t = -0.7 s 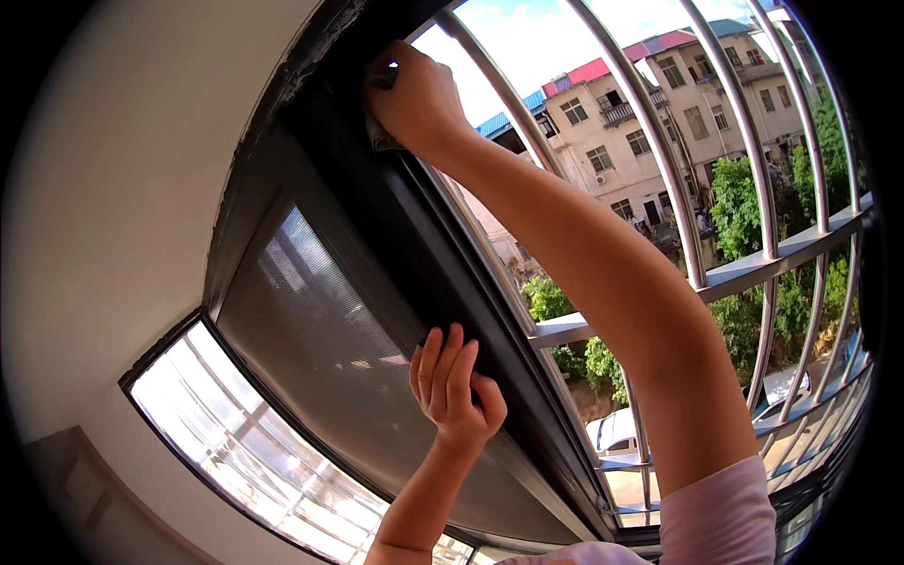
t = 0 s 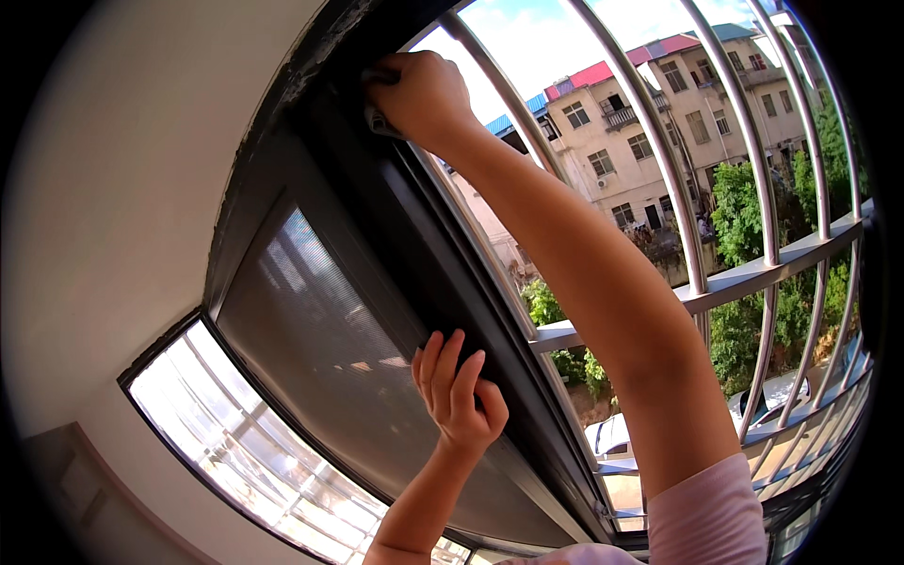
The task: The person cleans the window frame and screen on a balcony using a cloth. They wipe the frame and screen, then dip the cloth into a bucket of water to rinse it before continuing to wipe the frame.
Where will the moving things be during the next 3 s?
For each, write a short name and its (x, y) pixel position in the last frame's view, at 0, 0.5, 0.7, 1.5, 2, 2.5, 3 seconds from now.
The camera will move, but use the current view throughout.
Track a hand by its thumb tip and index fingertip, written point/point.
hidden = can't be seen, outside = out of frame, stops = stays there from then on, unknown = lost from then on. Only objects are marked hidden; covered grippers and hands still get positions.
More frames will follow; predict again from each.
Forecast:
gray-green cleaning cloth: (379, 107) (377, 125) (398, 151) (418, 130) (365, 130) (498, 324) (491, 314)
right hand: (376, 95)/(376, 74) (381, 107)/(368, 88) (398, 124)/(382, 103) (402, 100)/(406, 91) (362, 110)/(362, 97) (511, 338)/(497, 315) (504, 333)/(496, 315)

